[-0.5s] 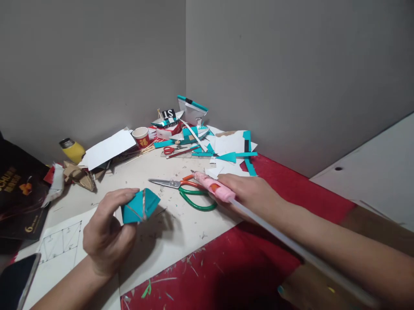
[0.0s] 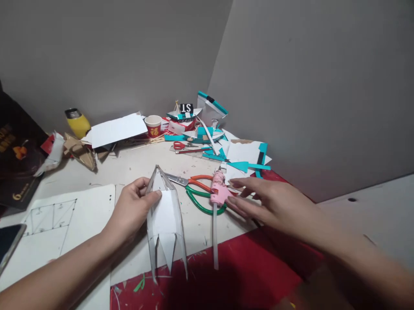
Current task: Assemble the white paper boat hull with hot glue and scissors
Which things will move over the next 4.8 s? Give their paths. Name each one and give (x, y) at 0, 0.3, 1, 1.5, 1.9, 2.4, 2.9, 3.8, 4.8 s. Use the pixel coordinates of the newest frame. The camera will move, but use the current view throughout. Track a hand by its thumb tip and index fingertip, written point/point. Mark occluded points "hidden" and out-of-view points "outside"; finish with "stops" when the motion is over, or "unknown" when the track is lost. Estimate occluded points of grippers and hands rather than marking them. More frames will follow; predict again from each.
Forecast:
white and teal paper boat hull: (166, 220) (168, 223) (169, 228) (169, 230) (167, 232) (169, 231) (170, 235) (178, 244) (179, 248)
left hand: (164, 192)/(161, 188) (168, 196)/(164, 196) (165, 201)/(157, 207) (164, 201)/(161, 207) (164, 201)/(157, 208) (154, 177)/(163, 181) (165, 185)/(171, 182) (175, 197)/(180, 198) (176, 199)/(179, 193)
right hand: (229, 196)/(226, 190) (182, 198)/(184, 200) (175, 201)/(183, 209) (174, 203)/(181, 210) (173, 203)/(183, 209) (175, 203)/(183, 209) (173, 205)/(169, 209) (177, 192)/(172, 195) (177, 186)/(172, 191)

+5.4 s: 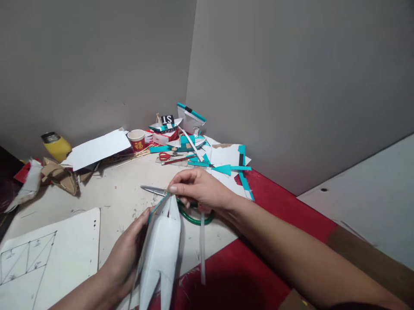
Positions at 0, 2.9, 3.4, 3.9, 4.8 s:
white and teal paper boat hull: (162, 245) (100, 269) (95, 219) (129, 200) (163, 255)
right hand: (166, 190)/(170, 194) (175, 229)/(165, 229) (169, 225)/(160, 201) (177, 215)/(167, 194) (164, 215)/(158, 215)

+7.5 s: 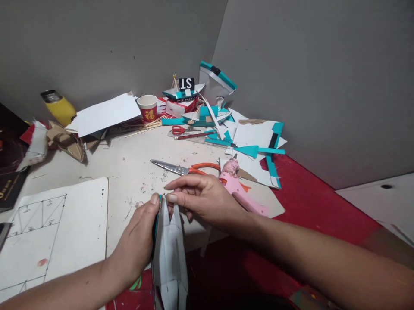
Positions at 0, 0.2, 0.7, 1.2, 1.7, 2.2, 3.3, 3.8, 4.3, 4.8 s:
white and teal paper boat hull: (170, 254) (170, 257) (171, 263) (175, 275) (174, 279) (173, 277) (176, 282) (175, 268) (171, 264) (168, 266)
left hand: (162, 204)/(172, 211) (166, 201)/(177, 216) (165, 207)/(179, 220) (167, 206)/(185, 218) (169, 202)/(183, 219) (170, 201)/(180, 219) (172, 200)/(179, 187) (165, 186)/(168, 199) (171, 203)/(177, 205) (173, 206)/(179, 207)
right hand: (165, 198)/(167, 196) (167, 199)/(174, 203) (168, 203)/(165, 200) (173, 210)/(175, 213) (171, 209)/(172, 209) (161, 208)/(170, 205) (166, 211)/(169, 211) (167, 200)/(173, 200) (171, 195)/(175, 197) (168, 207)/(175, 191)

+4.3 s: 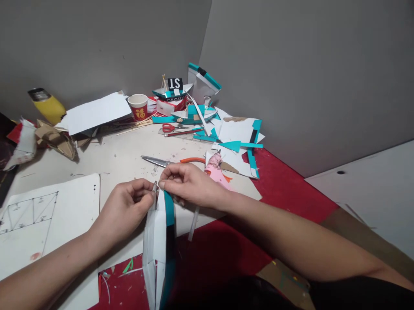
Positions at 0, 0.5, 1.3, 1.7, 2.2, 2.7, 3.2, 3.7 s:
white and teal paper boat hull: (159, 245) (155, 246) (157, 251) (159, 251) (160, 250) (159, 248) (157, 253) (155, 255)
left hand: (159, 193)/(165, 195) (161, 196)/(167, 197) (164, 204)/(163, 209) (162, 203)/(161, 205) (162, 192)/(157, 209) (160, 192)/(156, 206) (157, 192)/(157, 207) (156, 192)/(156, 208)
right hand: (159, 186)/(163, 188) (155, 195)/(163, 182) (163, 205)/(169, 195) (165, 202)/(167, 194) (166, 203)/(168, 194) (181, 198)/(179, 192) (232, 192)/(224, 167) unknown

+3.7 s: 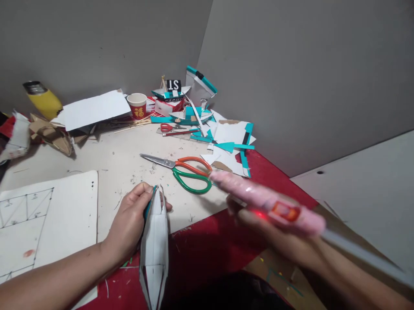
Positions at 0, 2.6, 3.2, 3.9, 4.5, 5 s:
pink hot glue gun: hidden (211, 222) (213, 167) (218, 169) stops

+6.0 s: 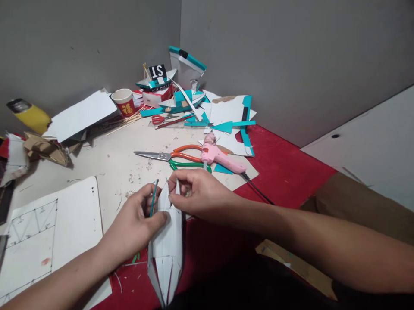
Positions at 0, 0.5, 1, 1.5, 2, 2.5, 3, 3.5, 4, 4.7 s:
white and teal paper boat hull: (166, 239) (167, 243) (166, 240) (168, 241) (166, 242) (169, 237) (171, 238) (172, 239) (174, 241) (175, 242)
left hand: (169, 211)/(166, 203) (166, 212)/(169, 211) (165, 206)/(166, 208) (170, 207)/(173, 200) (169, 204)/(171, 201) (153, 192)/(164, 181) (159, 189)/(168, 180) (157, 190)/(170, 182) unknown
right hand: (175, 199)/(171, 197) (175, 206)/(171, 200) (170, 203)/(166, 192) (183, 211)/(160, 201) (177, 207)/(161, 200) (173, 200)/(167, 205) (171, 199)/(174, 211) (171, 200)/(167, 211) (173, 202)/(165, 212) (183, 184)/(166, 171)

